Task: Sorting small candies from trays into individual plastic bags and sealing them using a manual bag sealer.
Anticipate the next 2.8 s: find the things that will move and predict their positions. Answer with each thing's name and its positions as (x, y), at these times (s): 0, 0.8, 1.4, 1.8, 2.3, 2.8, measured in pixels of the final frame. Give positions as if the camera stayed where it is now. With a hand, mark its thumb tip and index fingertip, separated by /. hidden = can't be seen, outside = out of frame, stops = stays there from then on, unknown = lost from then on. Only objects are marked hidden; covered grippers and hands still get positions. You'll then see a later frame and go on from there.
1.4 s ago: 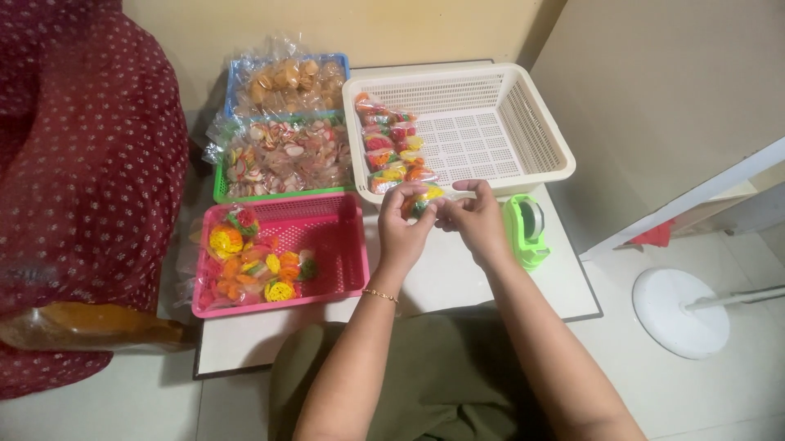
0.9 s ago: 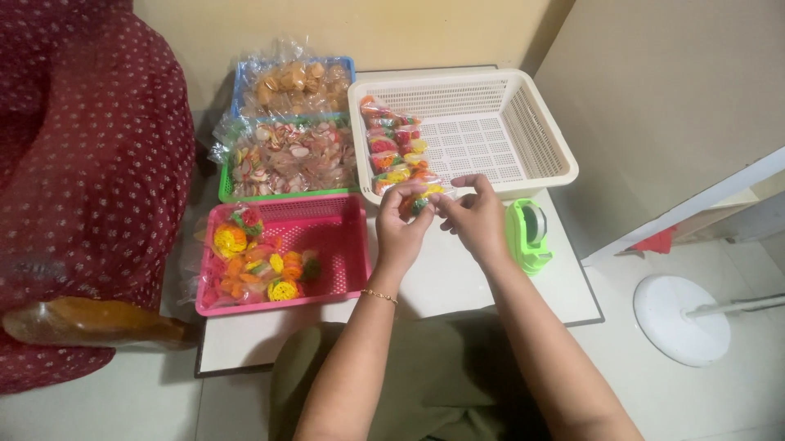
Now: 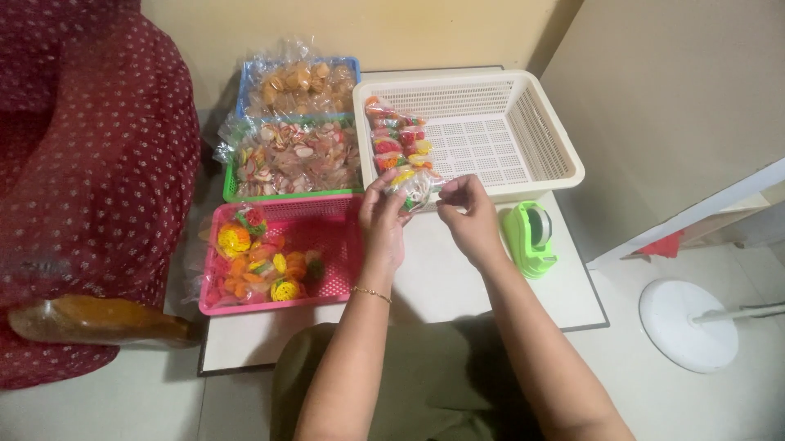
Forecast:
small clear bag of yellow and multicolored candies: (411, 190) (425, 193) (414, 203) (415, 205) (429, 167) (430, 182)
left hand: (407, 189)/(394, 171) (412, 198)/(407, 179) (419, 209)/(406, 196) (414, 205)/(403, 198) (420, 161)/(412, 143) (417, 189)/(398, 175)
right hand: (444, 209)/(446, 190) (422, 203)/(432, 181) (418, 219)/(417, 200) (415, 220)/(418, 196) (424, 181)/(431, 139) (422, 199)/(429, 176)

